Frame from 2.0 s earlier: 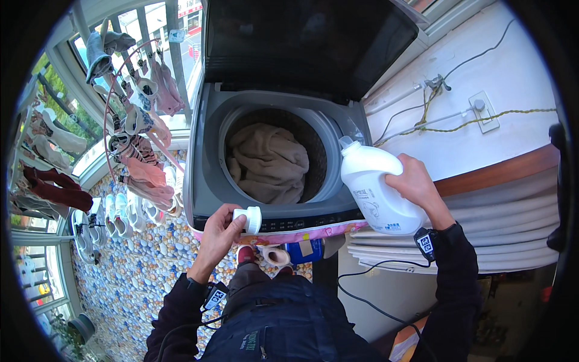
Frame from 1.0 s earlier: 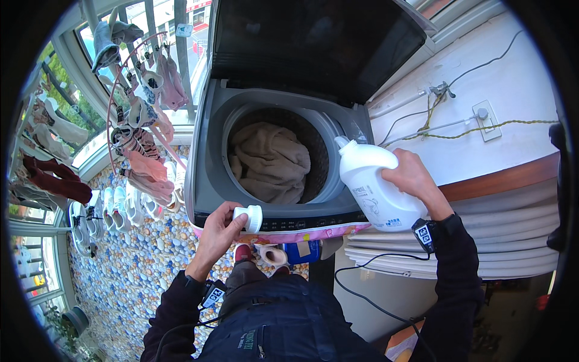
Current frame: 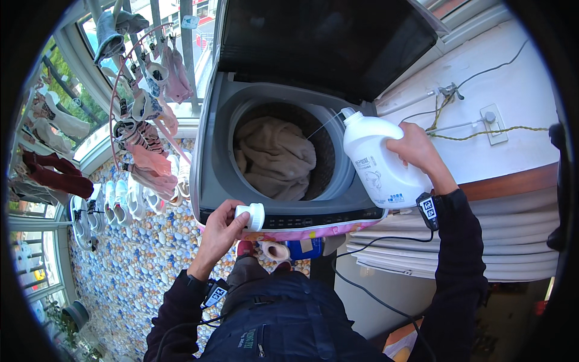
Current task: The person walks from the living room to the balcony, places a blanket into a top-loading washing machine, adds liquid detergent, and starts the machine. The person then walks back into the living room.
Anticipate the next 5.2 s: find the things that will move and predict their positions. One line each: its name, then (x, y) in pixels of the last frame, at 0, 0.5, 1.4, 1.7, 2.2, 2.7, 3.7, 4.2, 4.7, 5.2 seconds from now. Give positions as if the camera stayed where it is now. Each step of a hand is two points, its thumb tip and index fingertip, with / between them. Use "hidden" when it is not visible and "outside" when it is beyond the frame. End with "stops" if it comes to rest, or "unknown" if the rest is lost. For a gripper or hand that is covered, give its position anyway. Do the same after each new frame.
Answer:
white detergent bottle: (383, 160) (388, 159) (387, 153) (396, 167) (395, 186) (392, 212) (342, 280) (317, 256) (316, 242) (316, 244)
white bottle cap: (252, 216) (251, 215) (255, 210) (277, 188) (371, 130) (384, 178) (331, 271) (310, 250) hidden hidden
left hand: (247, 214)/(247, 210) (246, 212)/(246, 209) (251, 206)/(252, 204) (275, 189)/(273, 182) (376, 123)/(360, 120) (379, 189)/(391, 172) (329, 274)/(331, 267) (310, 255)/(312, 248) (315, 255)/(320, 247) (322, 273)/(325, 264)
right hand: (389, 142)/(396, 138) (393, 139)/(399, 137) (404, 140)/(405, 137) (421, 166)/(419, 157) (412, 194)/(416, 181) (406, 222)/(412, 206) (340, 290)/(344, 283) (316, 266)/(321, 259) (309, 259)/(313, 254) (331, 260)/(331, 260)

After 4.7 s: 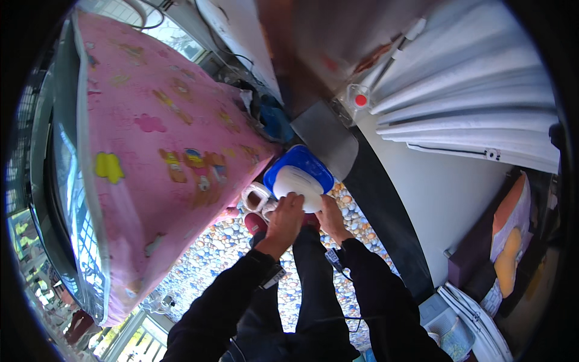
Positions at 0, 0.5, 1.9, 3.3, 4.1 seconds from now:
black washing machine lid: hidden hidden (19, 173) (90, 230) (90, 230)
pink patterned washing machine cover: (163, 145) (163, 145) hidden (59, 106) (53, 129)
left hand: (300, 214)/(301, 197) (265, 301)/(269, 277) unknown
right hand: (316, 207)/(318, 195) (338, 203)/(339, 200) (167, 205)/(179, 204) (163, 310)/(144, 291) (156, 315)/(141, 303)

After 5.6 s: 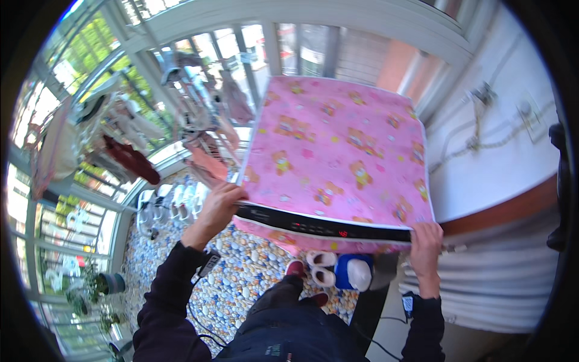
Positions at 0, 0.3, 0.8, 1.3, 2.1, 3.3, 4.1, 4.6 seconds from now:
pink patterned washing machine cover: (337, 154) (329, 131) (326, 123) (334, 140) (334, 140) hidden hidden hidden
left hand: (239, 202)/(243, 196) (246, 155)/(244, 151) (248, 145)/(237, 136) (237, 314)/(235, 314) outside outside (392, 361)/(390, 357) (395, 357)/(393, 355)
right hand: (415, 231)/(415, 227) (426, 190)/(431, 185) (424, 163)/(428, 153) (349, 291)/(345, 289) (327, 312)/(330, 312) (243, 347)/(244, 344) outside outside

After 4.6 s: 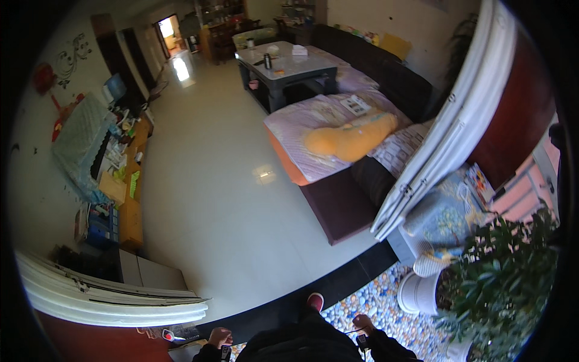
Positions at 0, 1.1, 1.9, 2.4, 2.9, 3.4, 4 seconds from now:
left hand: (230, 331)/(231, 333) (213, 258)/(214, 259) (205, 219)/(206, 220) (179, 189)/(180, 190) (183, 171)/(184, 174) (185, 139)/(184, 141) (203, 103)/(203, 105)
right hand: (351, 320)/(353, 323) (324, 246)/(325, 244) (282, 167)/(284, 171) (255, 154)/(258, 157) (247, 140)/(248, 142) (240, 113)/(242, 116) (249, 77)/(250, 78)

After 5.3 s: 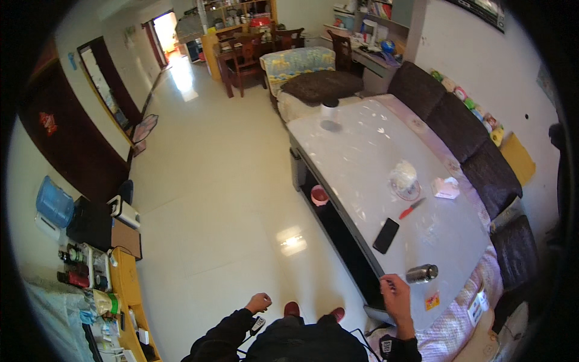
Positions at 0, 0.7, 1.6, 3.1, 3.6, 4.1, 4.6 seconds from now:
left hand: (272, 302)/(270, 302) (261, 313)/(259, 314) (219, 249)/(218, 251) (194, 167)/(194, 172) (193, 145)/(193, 149) (182, 122)/(182, 124) (178, 117)/(178, 120)
right hand: (384, 282)/(383, 280) (341, 261)/(339, 263) (277, 190)/(279, 192) (238, 113)/(240, 115) (233, 108)/(236, 112) (221, 95)/(224, 98) (209, 84)/(211, 86)

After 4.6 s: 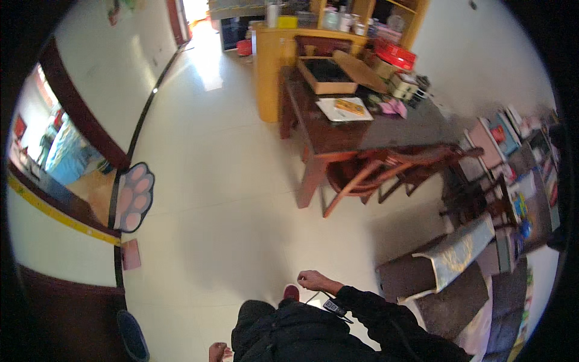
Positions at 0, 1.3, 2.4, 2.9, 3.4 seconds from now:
left hand: (224, 343)/(225, 344) (167, 184)/(168, 188) (165, 104)/(165, 108) (167, 87)/(168, 90) (168, 77)/(168, 79)
right hand: (298, 282)/(299, 281) (225, 123)/(227, 127) (219, 73)/(221, 76) (215, 60)/(216, 62) (209, 35)/(210, 37)

